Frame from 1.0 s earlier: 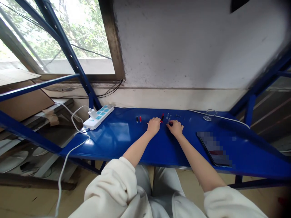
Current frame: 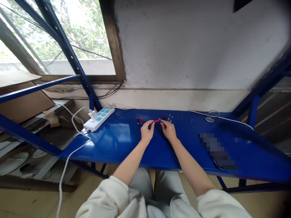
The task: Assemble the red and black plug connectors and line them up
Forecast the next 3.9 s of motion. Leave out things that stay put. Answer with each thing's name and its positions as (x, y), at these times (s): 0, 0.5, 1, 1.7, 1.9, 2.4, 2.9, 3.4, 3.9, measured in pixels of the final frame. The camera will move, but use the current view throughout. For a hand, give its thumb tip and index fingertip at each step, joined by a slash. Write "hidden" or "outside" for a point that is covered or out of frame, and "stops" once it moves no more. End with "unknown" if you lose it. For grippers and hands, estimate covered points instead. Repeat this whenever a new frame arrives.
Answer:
red plug connector: (156, 121) (156, 121) (160, 122) (162, 121) (152, 122) (145, 120) stops
left hand: (154, 123)/(154, 121) (153, 123)/(154, 120) (157, 127)/(158, 119) (146, 120)/(147, 115) (133, 119)/(134, 116) (130, 121)/(131, 119) (130, 121)/(130, 119) (165, 126)/(167, 116) (163, 121)/(164, 120)
right hand: (162, 123)/(159, 120) (162, 124)/(159, 120) (161, 124)/(160, 120) (160, 124)/(160, 123) (152, 124)/(152, 126) (144, 123)/(145, 123) (146, 123)/(148, 120) (172, 124)/(172, 123) (167, 125)/(168, 122)

